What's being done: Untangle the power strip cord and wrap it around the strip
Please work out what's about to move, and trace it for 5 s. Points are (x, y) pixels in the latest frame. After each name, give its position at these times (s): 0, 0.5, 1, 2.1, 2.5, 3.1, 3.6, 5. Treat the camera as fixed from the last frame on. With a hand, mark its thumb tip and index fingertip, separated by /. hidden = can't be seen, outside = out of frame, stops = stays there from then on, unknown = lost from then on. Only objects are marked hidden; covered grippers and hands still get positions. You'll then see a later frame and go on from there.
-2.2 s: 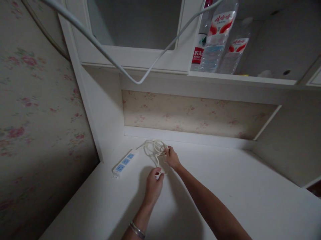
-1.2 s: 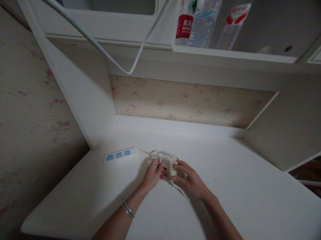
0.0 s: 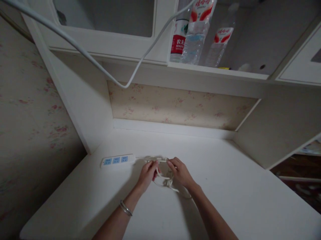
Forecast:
left hand: (158, 161)/(160, 169) (157, 159)/(158, 162) (157, 168)/(156, 172) (172, 172)/(170, 170) (167, 172)/(167, 176) (164, 176)/(166, 166) (162, 160)/(160, 159) (163, 158)/(165, 161)
right hand: (170, 162)/(167, 166) (170, 153)/(169, 160) (180, 172)/(178, 175) (175, 167)/(173, 170) (186, 155)/(183, 156) (179, 149)/(175, 150) (169, 155)/(167, 158) (177, 152)/(176, 158)

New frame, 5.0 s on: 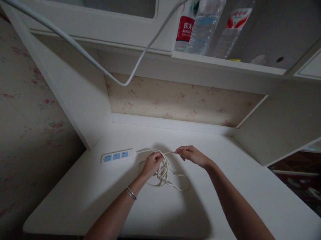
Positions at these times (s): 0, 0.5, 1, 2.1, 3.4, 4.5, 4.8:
left hand: (163, 156)/(165, 158) (165, 159)/(164, 163) (162, 159)/(164, 159) (150, 164)/(150, 166) (166, 159)/(167, 156) (166, 156)/(170, 156) (171, 160)/(171, 159)
right hand: (178, 151)/(176, 157) (165, 151)/(164, 155) (165, 160)/(164, 155) (175, 163)/(175, 159) (188, 169)/(183, 168) (209, 172)/(201, 171) (187, 180)/(182, 179)

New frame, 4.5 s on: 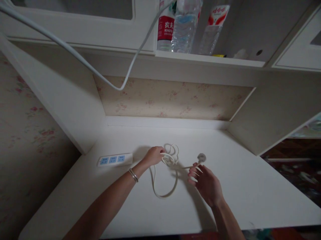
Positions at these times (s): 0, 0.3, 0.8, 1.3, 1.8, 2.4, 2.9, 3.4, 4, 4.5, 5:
white power strip with cord: (114, 160) (114, 160) (116, 161) (115, 161) (115, 162) (113, 162) (113, 162) (113, 162) (111, 162) (108, 161) (108, 162)
left hand: (162, 155)/(166, 154) (166, 158)/(167, 157) (170, 162)/(169, 169) (165, 175)/(171, 176) (164, 182)/(169, 183) (144, 156)/(146, 155) (148, 153)/(146, 153) (142, 150)/(142, 152) (131, 142)/(130, 145) (132, 140)/(134, 141) (126, 131)/(131, 129)
right hand: (202, 165)/(195, 166) (181, 176)/(178, 175) (173, 164)/(177, 160) (173, 166)/(170, 168) (170, 149)/(170, 155) (177, 140)/(174, 143) (168, 148)/(170, 154) (155, 156)/(156, 154) (163, 166)/(164, 171) (189, 152)/(187, 159) (192, 151)/(189, 155)

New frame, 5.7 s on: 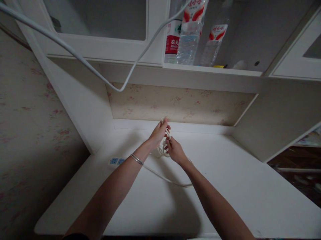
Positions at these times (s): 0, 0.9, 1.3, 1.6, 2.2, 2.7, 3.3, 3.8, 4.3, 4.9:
white power strip with cord: (121, 161) (124, 161) (118, 156) (118, 155) (117, 156) (119, 155) stops
left hand: (166, 118)/(170, 121) (187, 198)/(187, 197) (166, 192)/(164, 197) (162, 182)/(162, 187) (177, 150)/(177, 148) (175, 159)/(174, 160) (175, 162)/(176, 160) (177, 158)/(175, 163) (168, 151)/(170, 152) (163, 149)/(172, 154)
right hand: (167, 139)/(165, 141) (203, 134)/(202, 136) unknown

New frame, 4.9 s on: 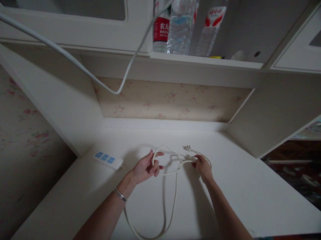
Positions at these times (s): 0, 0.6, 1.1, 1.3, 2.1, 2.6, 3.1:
left hand: (154, 152)/(164, 156) (145, 154)/(149, 153) (177, 169)/(180, 171) (177, 163)/(177, 163) (158, 147)/(157, 148) (143, 122)/(145, 125) (166, 119)/(168, 122)
right hand: (197, 159)/(194, 156) (191, 170)/(186, 167) (190, 169)/(185, 166) (191, 169)/(185, 165) (203, 160)/(201, 152) (194, 163)/(190, 157) (159, 150)/(161, 136)

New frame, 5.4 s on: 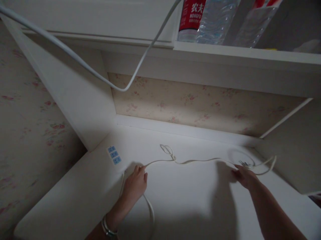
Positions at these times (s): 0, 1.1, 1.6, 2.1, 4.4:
white power strip with cord: (115, 157) (115, 158) (115, 158) (114, 162) (119, 197)
left hand: (144, 173)/(146, 169) (160, 146)/(162, 145) (157, 156)/(160, 157) (108, 165)/(122, 159) (115, 208)/(126, 179)

